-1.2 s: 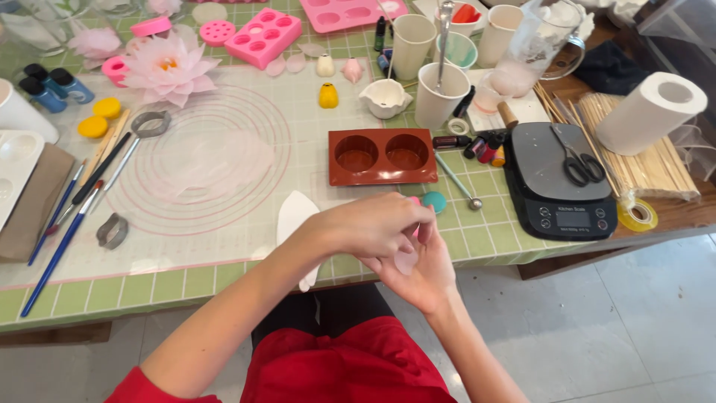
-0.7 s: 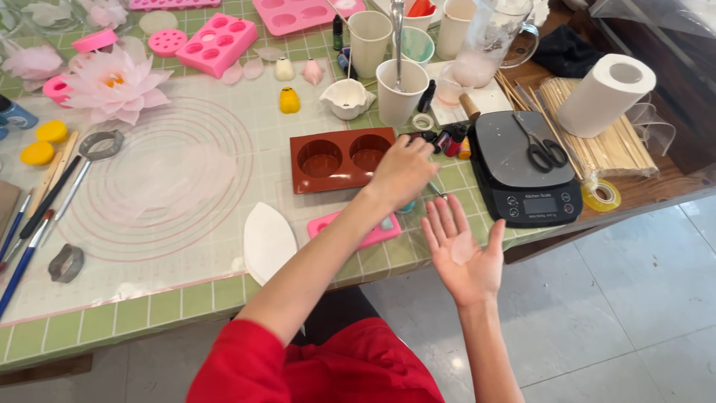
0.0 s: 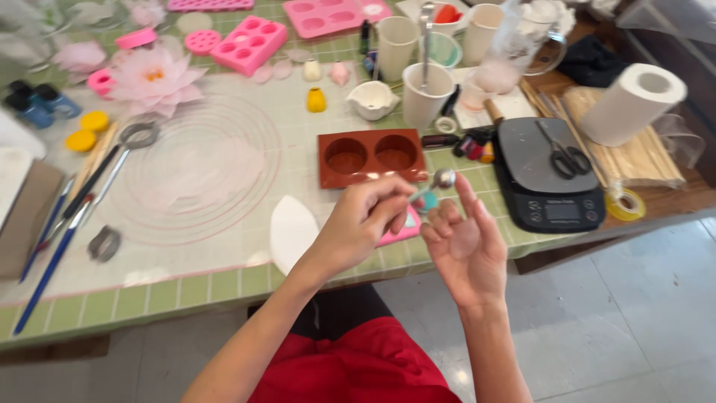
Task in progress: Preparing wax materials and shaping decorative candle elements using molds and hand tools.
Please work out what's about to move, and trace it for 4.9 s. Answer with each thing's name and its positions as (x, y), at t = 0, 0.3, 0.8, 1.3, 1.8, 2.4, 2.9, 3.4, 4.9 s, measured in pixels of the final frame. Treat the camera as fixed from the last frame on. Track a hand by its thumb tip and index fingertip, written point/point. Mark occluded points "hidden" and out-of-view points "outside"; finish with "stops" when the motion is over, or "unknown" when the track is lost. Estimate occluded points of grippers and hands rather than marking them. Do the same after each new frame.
thin pale pink wax petal: (465, 240) (421, 252) (351, 272) (349, 268) (355, 270) (359, 266) (355, 260) (358, 253) (327, 219)
metal ball tool with teal handle: (421, 194) (342, 240) (303, 276) (321, 264) (332, 266) (330, 270) (329, 265) (335, 276) (285, 220)
left hand: (405, 199)/(418, 203) (332, 245)/(346, 246) (307, 279)/(302, 268) (315, 284)/(318, 271) (322, 281)/(328, 269) (319, 277)/(320, 275) (318, 284)/(325, 272) (327, 296)/(330, 275) (288, 224)/(286, 219)
right hand: (481, 205)/(457, 178) (381, 219)/(363, 205) (376, 206)/(300, 222) (380, 202)/(299, 227) (389, 200)/(304, 230) (399, 192)/(307, 217) (398, 189)/(309, 211) (395, 185)/(307, 205) (356, 149)/(265, 188)

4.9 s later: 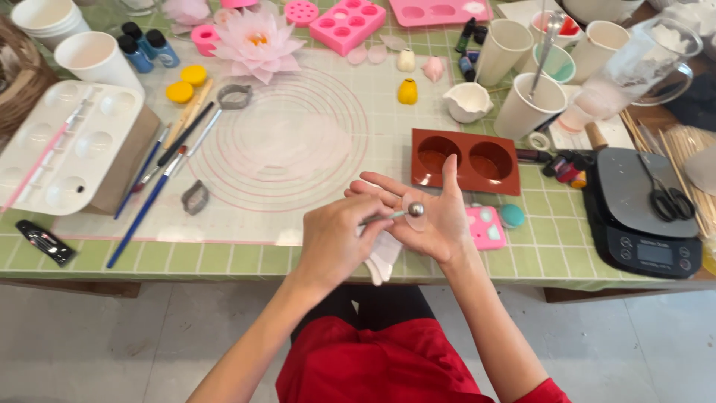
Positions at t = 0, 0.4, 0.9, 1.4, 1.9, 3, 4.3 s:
thin pale pink wax petal: (417, 219) (382, 214) (410, 216) (443, 222) (449, 225) (474, 224) (483, 179)
metal ball tool with teal handle: (392, 215) (364, 210) (383, 212) (438, 216) (434, 226) (434, 241) (434, 241)
left hand: (388, 219)/(386, 213) (352, 227)/(354, 215) (378, 218)/(374, 215) (421, 228)/(425, 224) (419, 226)/(415, 219) (457, 183)/(452, 170) (485, 194)/(488, 182)
right hand: (461, 154)/(362, 177) (426, 145)/(326, 169) (461, 147)/(352, 169) (495, 159)/(391, 170) (508, 166)/(414, 164) (546, 173)/(451, 153) (490, 187)/(475, 173)

